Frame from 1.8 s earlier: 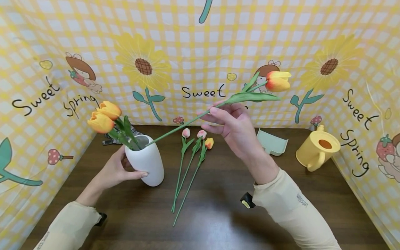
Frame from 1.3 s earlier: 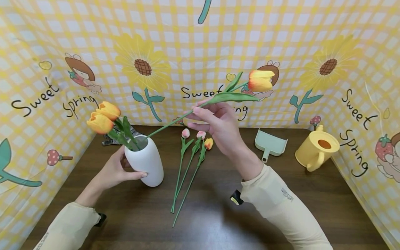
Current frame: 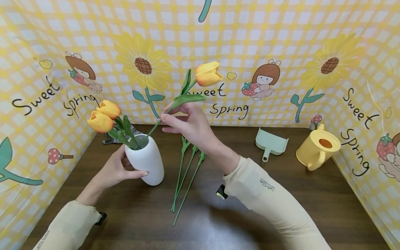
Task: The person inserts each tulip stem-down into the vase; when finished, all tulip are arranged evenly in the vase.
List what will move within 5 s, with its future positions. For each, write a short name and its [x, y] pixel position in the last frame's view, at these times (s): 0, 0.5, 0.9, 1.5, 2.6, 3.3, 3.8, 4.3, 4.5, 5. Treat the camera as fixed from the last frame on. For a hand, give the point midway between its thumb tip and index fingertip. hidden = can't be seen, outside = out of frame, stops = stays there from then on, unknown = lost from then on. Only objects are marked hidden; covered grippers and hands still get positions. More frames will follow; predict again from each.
yellow-orange tulip: [175, 103] [172, 102] [153, 114] [152, 111] [142, 131] stops
right hand: [157, 115] [156, 114] [142, 128] [139, 123] [146, 127] [178, 140] [190, 159] [193, 165] [193, 167] [191, 169]

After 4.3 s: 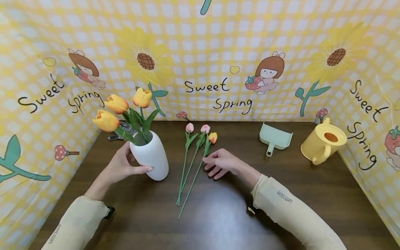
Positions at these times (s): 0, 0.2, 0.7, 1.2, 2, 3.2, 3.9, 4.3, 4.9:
yellow-orange tulip: [202, 162] [202, 162] [202, 162] [202, 163] [204, 162] [218, 152] [225, 149] [232, 143] [235, 126]
right hand: [196, 161] [197, 163] [195, 165] [193, 164] [194, 165] [209, 153] [216, 150] [224, 147] [222, 131]

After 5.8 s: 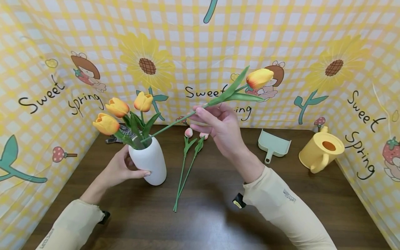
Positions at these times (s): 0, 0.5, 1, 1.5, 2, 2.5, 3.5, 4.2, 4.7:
yellow-orange tulip: [205, 107] [190, 106] [173, 111] [165, 113] [149, 126] [146, 130] stops
right hand: [192, 111] [175, 115] [160, 122] [152, 125] [147, 131] [153, 131] [188, 145] [185, 161] [184, 164]

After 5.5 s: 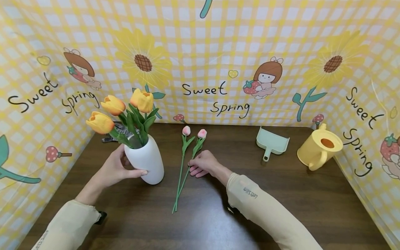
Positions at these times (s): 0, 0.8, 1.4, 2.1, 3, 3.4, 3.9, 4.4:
pink tulip: [191, 162] [197, 159] [211, 147] [227, 146] [237, 133] [234, 130] [234, 121] [226, 107]
right hand: [182, 165] [188, 162] [202, 152] [217, 149] [218, 141] [216, 136] [214, 127] [207, 115]

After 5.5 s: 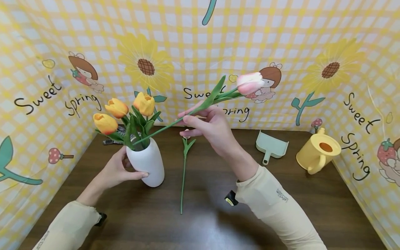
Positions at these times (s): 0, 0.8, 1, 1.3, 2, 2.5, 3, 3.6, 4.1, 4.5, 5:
pink tulip: [199, 110] [177, 114] [173, 115] [168, 115] [158, 115] [149, 117] [149, 124] [152, 128] stops
right hand: [178, 117] [159, 124] [156, 124] [153, 125] [145, 128] [141, 127] [143, 132] [147, 135] [164, 130] [175, 141] [180, 156]

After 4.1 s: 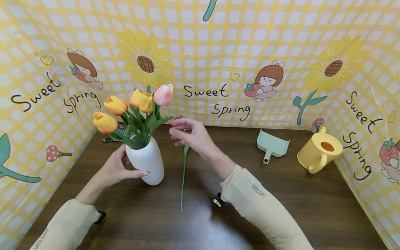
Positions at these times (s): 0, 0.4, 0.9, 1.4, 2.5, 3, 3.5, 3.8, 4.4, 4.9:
pink tulip: [185, 160] [185, 160] [185, 160] [185, 160] [188, 160] [189, 160] [193, 160] [195, 158] [213, 155] [225, 154]
right hand: [164, 128] [175, 140] [180, 155] [178, 159] [179, 161] [180, 160] [183, 158] [186, 157] [203, 158] [214, 156]

